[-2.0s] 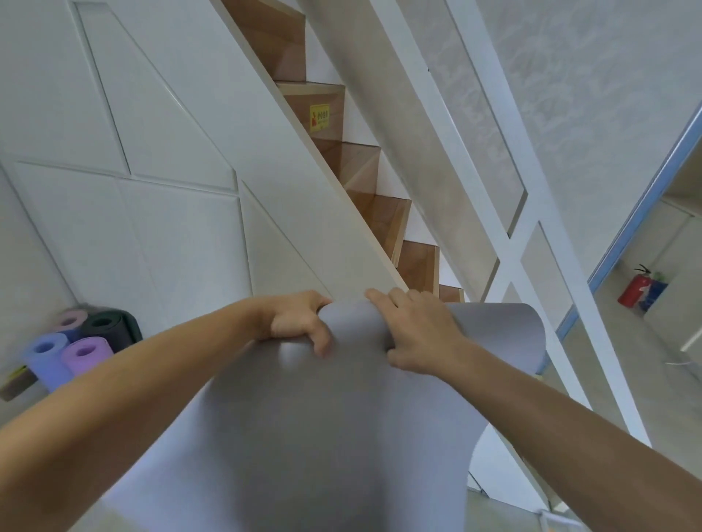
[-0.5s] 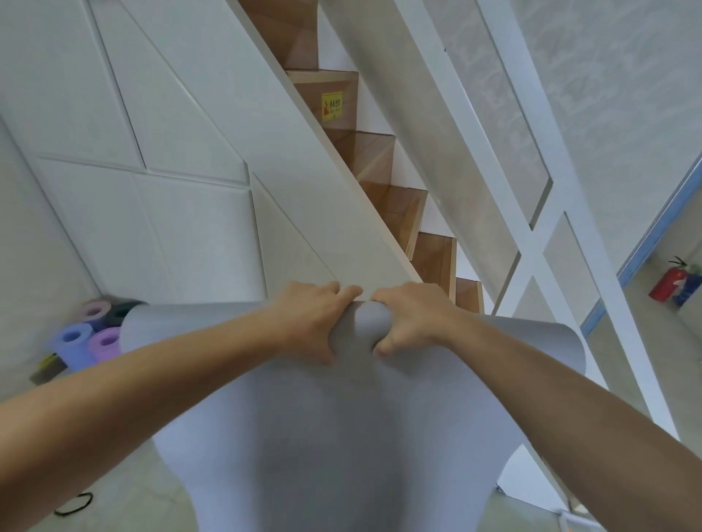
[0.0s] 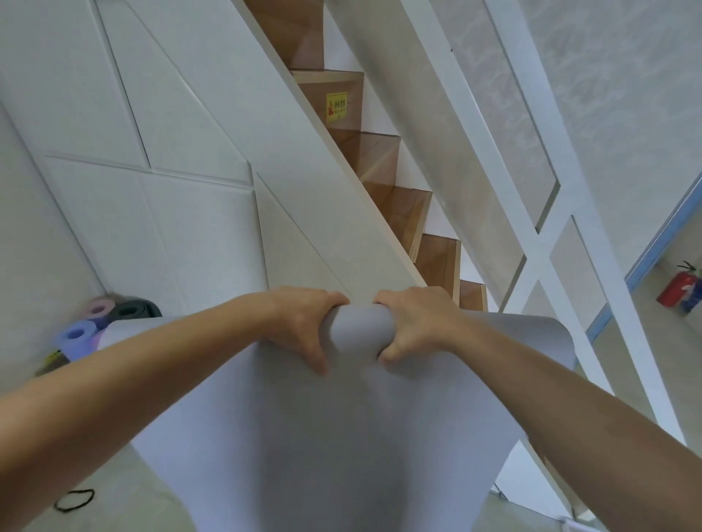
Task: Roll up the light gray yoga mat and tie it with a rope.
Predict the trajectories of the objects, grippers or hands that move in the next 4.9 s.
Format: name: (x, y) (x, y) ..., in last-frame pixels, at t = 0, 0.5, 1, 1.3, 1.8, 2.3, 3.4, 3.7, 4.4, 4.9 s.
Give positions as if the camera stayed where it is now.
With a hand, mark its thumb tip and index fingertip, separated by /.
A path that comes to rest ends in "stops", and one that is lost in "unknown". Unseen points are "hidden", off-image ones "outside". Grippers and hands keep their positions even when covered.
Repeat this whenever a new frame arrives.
light gray yoga mat: (346, 400) (341, 395) (351, 398) (365, 391) (377, 401) (343, 387) (403, 351) (394, 395) (301, 443) (288, 464)
left hand: (326, 371)/(344, 310) (326, 355)/(341, 309) (342, 356)/(354, 305) (362, 356)/(398, 281) (365, 371)/(419, 304) (332, 345)/(354, 302) (362, 327)/(351, 286) (347, 375)/(331, 335) (299, 445)/(289, 431) (291, 462)/(281, 451)
right hand: (377, 358)/(371, 314) (383, 352)/(380, 300) (394, 371)/(383, 291) (411, 351)/(411, 310) (407, 371)/(411, 341) (419, 386)/(421, 306) (402, 291)/(421, 239) (358, 326)/(363, 267) (281, 412)/(274, 378) (258, 432)/(259, 401)

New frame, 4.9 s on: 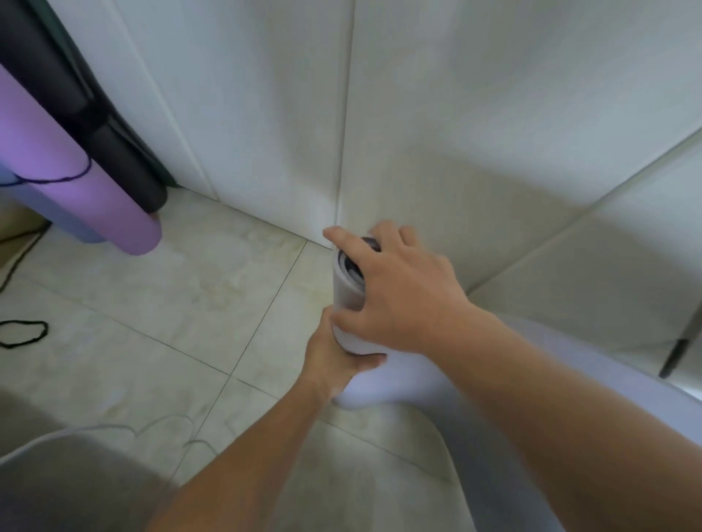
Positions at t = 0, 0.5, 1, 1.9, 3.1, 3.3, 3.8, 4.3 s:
light gray yoga mat: (400, 378) (415, 415) (429, 423) (537, 494) outside outside hidden hidden
left hand: (392, 361)/(358, 325) (381, 355)/(375, 306) (380, 310)/(402, 316) (482, 439)/(436, 355) (538, 407)/(442, 312) (571, 469)/(526, 295) unknown
right hand: (329, 306)/(326, 222) (305, 360)/(317, 244) (352, 349)/(366, 242) (516, 391)/(481, 373) (496, 381)/(544, 280) (643, 368)/outside unknown

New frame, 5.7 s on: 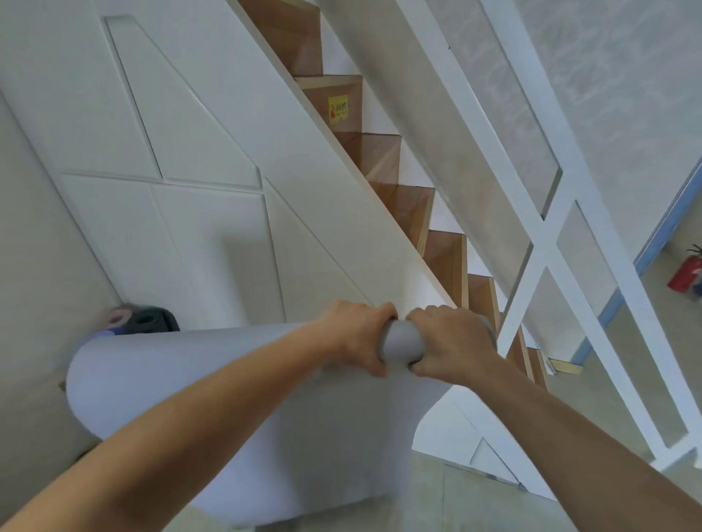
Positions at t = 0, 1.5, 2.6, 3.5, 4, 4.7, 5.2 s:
light gray yoga mat: (302, 406) (344, 422) (366, 395) (343, 406) (348, 422) (345, 419) (351, 430)
left hand: (382, 370)/(387, 319) (319, 415)/(345, 331) (352, 365)/(348, 323) (334, 373)/(332, 337) (322, 409)/(326, 366) (325, 381)/(320, 331) (308, 427)/(319, 401)
right hand: (409, 359)/(410, 321) (379, 387)/(375, 349) (393, 381)/(380, 305) (382, 407)/(368, 322) (380, 396)/(372, 348) (392, 410)/(386, 361) (407, 386)/(403, 333)

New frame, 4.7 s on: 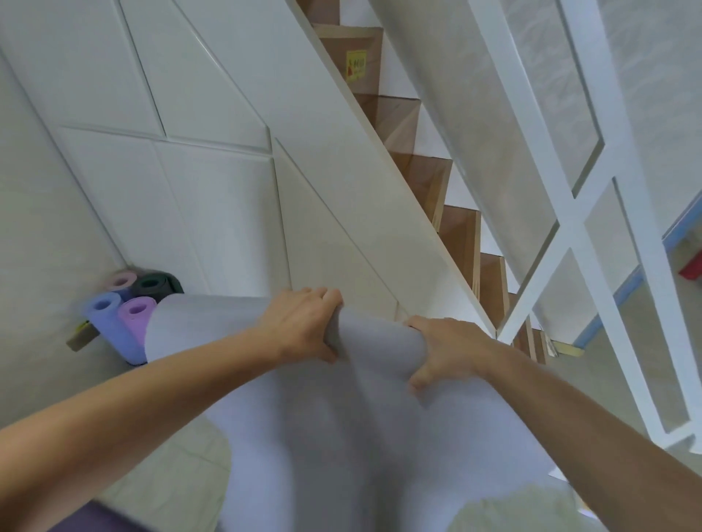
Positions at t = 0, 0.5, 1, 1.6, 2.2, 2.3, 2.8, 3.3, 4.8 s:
light gray yoga mat: (356, 395) (363, 407) (353, 426) (370, 421) (364, 424) (368, 426) (361, 416) (353, 408) (361, 395)
left hand: (337, 356)/(334, 305) (319, 402)/(330, 375) (328, 418)/(324, 414) (354, 390)/(373, 328) (342, 401)/(354, 360) (346, 385)/(356, 343) (352, 389)/(364, 337) (340, 382)/(358, 318) (337, 365)/(339, 315)
right hand: (407, 390)/(401, 339) (421, 365)/(419, 311) (434, 397)/(425, 382) (399, 391)/(395, 368) (400, 404)/(395, 377) (400, 407)/(392, 379) (396, 396)/(387, 369) (393, 387)/(388, 355) (402, 378)/(381, 288)

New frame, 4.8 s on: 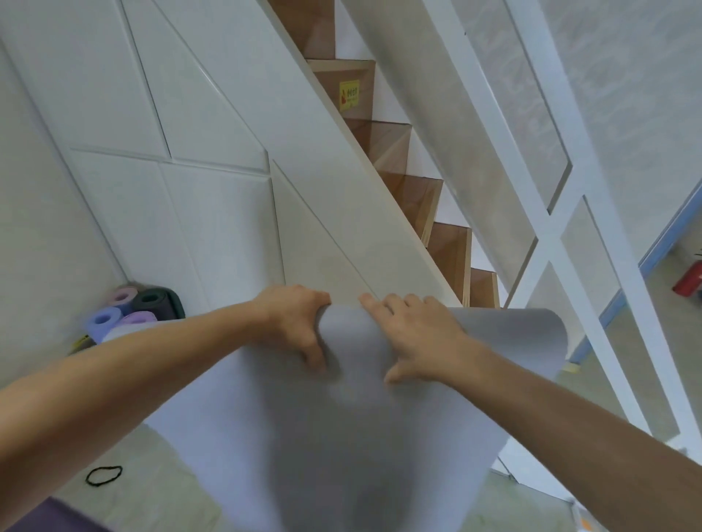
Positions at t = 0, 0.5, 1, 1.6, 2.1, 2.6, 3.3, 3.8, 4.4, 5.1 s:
light gray yoga mat: (346, 395) (349, 399) (346, 385) (353, 392) (357, 399) (352, 405) (341, 407) (348, 380) (341, 373) (308, 395)
left hand: (323, 366)/(326, 320) (328, 369)/(339, 303) (320, 377)/(339, 308) (331, 379)/(350, 305) (322, 380)/(321, 335) (319, 387)/(332, 326) (321, 386)/(325, 328) (327, 388)/(348, 295) (306, 375)/(340, 286) (304, 379)/(321, 337)
right hand: (384, 379)/(365, 296) (376, 373)/(371, 335) (380, 358)/(376, 316) (390, 379)/(379, 319) (380, 413)/(367, 314) (380, 399)/(363, 336) (373, 397)/(356, 329) (371, 369)/(371, 329) (368, 362)/(361, 314) (352, 384)/(346, 328)

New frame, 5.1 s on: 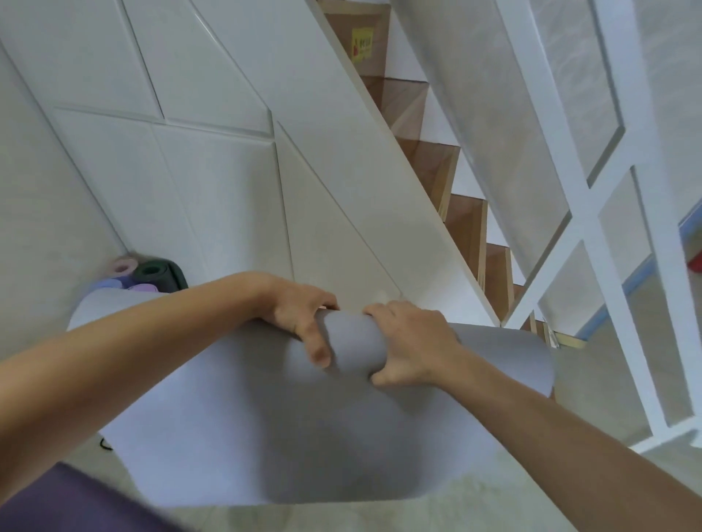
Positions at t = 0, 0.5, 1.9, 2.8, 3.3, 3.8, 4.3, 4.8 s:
light gray yoga mat: (324, 389) (331, 396) (335, 443) (329, 435) (337, 421) (377, 357) (380, 336) (309, 334)
left hand: (321, 375)/(336, 324) (315, 366)/(329, 312) (374, 415)/(370, 375) (383, 433)/(376, 391) (357, 394)/(353, 363) (307, 315)/(292, 289) (314, 331)/(329, 254) (232, 334)/(264, 281)
right hand: (371, 377)/(364, 315) (350, 397)/(354, 305) (359, 435)/(372, 401) (380, 402)/(371, 402) (360, 449)/(380, 411) (389, 351)/(378, 302) (340, 317)/(332, 265) (337, 331)/(326, 274)

